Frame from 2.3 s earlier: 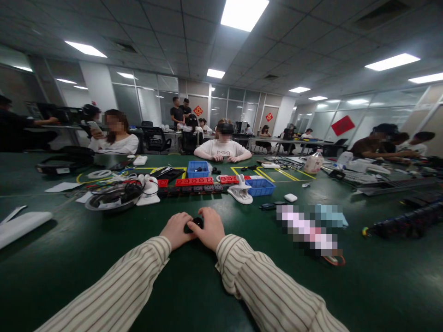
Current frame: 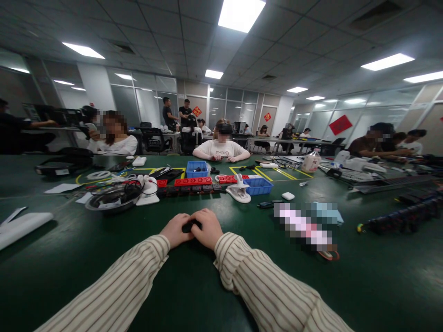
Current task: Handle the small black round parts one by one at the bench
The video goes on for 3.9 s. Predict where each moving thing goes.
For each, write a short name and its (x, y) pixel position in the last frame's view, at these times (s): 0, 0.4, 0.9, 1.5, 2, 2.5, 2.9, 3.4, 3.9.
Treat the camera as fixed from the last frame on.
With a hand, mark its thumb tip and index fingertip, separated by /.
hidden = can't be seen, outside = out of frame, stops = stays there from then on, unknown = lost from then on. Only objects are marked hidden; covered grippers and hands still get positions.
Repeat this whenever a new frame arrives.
right hand: (194, 226)/(189, 222) (188, 223)/(194, 213) (193, 225)/(187, 222) (189, 224)/(192, 218) (189, 223)/(191, 208) (194, 222)/(189, 220) (190, 221)/(193, 211) (190, 224)/(191, 220) (190, 222)/(192, 211)

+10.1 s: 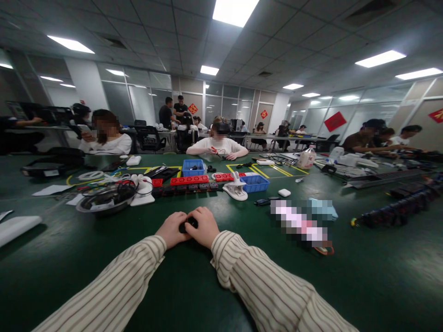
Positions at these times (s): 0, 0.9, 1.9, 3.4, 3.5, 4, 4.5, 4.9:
right hand: (187, 225)/(188, 220) (187, 224)/(189, 221) (187, 222)/(191, 219) (189, 222)/(187, 216) (187, 220)/(190, 212) (188, 225)/(186, 223) (186, 221)/(193, 211) (185, 224)/(189, 220)

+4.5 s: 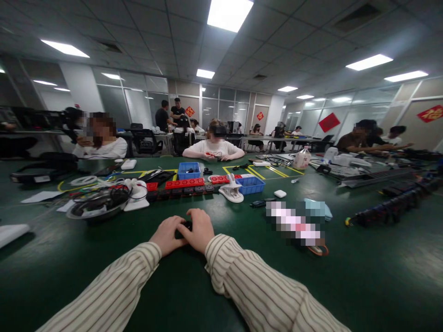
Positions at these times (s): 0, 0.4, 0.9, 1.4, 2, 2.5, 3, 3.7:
black round ring housing: (182, 230) (180, 231) (181, 230) (189, 226) (184, 230) (177, 239) (93, 272) outside
small black round insert: (188, 224) (187, 225) (186, 226) (203, 212) (204, 221) (200, 222) stops
left hand: (187, 237)/(186, 225) (185, 236)/(186, 229) (185, 238)/(188, 229) (188, 231)/(183, 210) (184, 233)/(176, 213) (180, 261)/(172, 237) (207, 306)/(203, 264) (203, 311)/(199, 267)
right hand: (179, 225)/(187, 215) (179, 229)/(183, 224) (176, 232)/(184, 226) (197, 216)/(198, 207) (205, 223)/(207, 210) (179, 236)/(176, 226) (48, 261)/(64, 247) outside

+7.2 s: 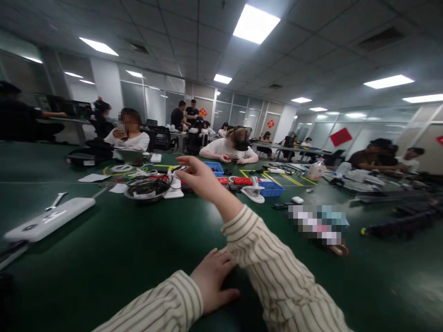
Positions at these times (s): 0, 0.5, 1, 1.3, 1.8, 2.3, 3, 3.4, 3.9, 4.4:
left hand: (238, 294)/(242, 263) (290, 273)/(290, 261) (318, 240)/(315, 240) (293, 213)/(314, 228) (295, 212)/(317, 219) (298, 212)/(322, 221) (299, 211)/(327, 221) (300, 212)/(326, 222) (300, 212)/(325, 220) (302, 209)/(326, 218)
right hand: (175, 172)/(175, 159) (324, 218)/(329, 207) (317, 237)/(326, 215) (326, 239)/(333, 219) (323, 241)/(327, 224) (332, 230)/(323, 225) stops

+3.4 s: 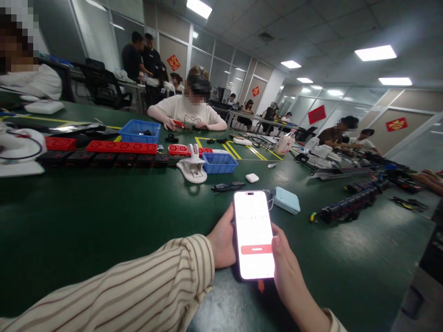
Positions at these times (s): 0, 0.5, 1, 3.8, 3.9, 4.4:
black round ring housing: hidden hidden hidden hidden outside (91, 276)

